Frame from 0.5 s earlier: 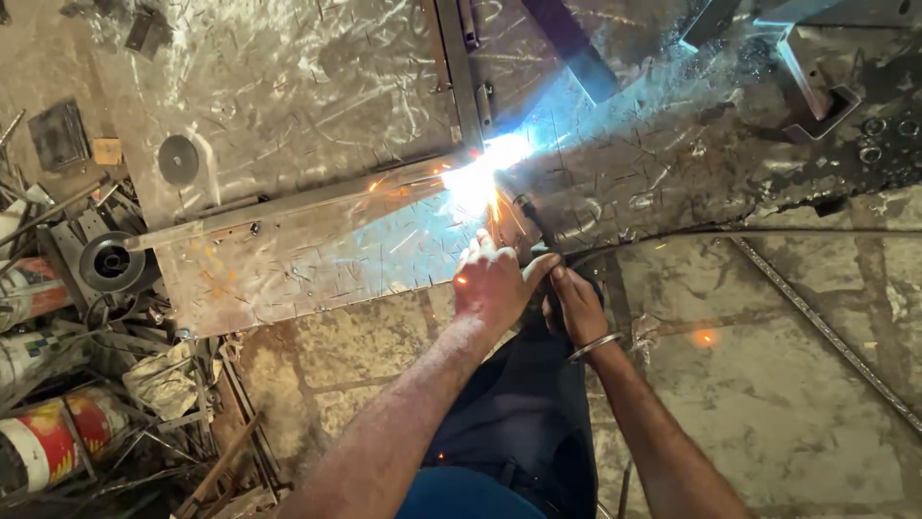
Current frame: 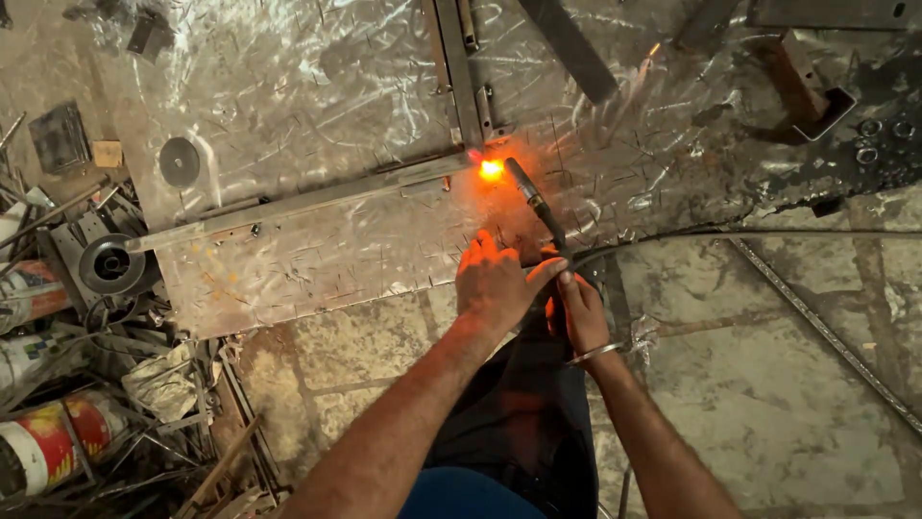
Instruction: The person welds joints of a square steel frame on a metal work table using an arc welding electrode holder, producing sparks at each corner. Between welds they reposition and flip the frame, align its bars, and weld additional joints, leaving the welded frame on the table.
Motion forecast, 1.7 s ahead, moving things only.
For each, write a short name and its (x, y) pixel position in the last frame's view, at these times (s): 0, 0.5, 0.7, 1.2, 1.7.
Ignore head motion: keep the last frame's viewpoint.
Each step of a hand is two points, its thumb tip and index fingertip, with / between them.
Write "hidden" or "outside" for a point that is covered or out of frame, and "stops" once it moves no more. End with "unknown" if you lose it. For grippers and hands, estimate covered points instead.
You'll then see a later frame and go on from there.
welding torch with black cable: (556, 236) (545, 243) (546, 244) (543, 246) (674, 229)
left hand: (565, 265)/(509, 263) (557, 263)/(506, 263) (556, 263)/(503, 268) (550, 264)/(500, 276) (508, 330)/(488, 303)
right hand: (568, 271)/(551, 293) (561, 272)/(543, 286) (558, 271)/(539, 282) (553, 272)/(541, 293) (676, 267)/(665, 269)

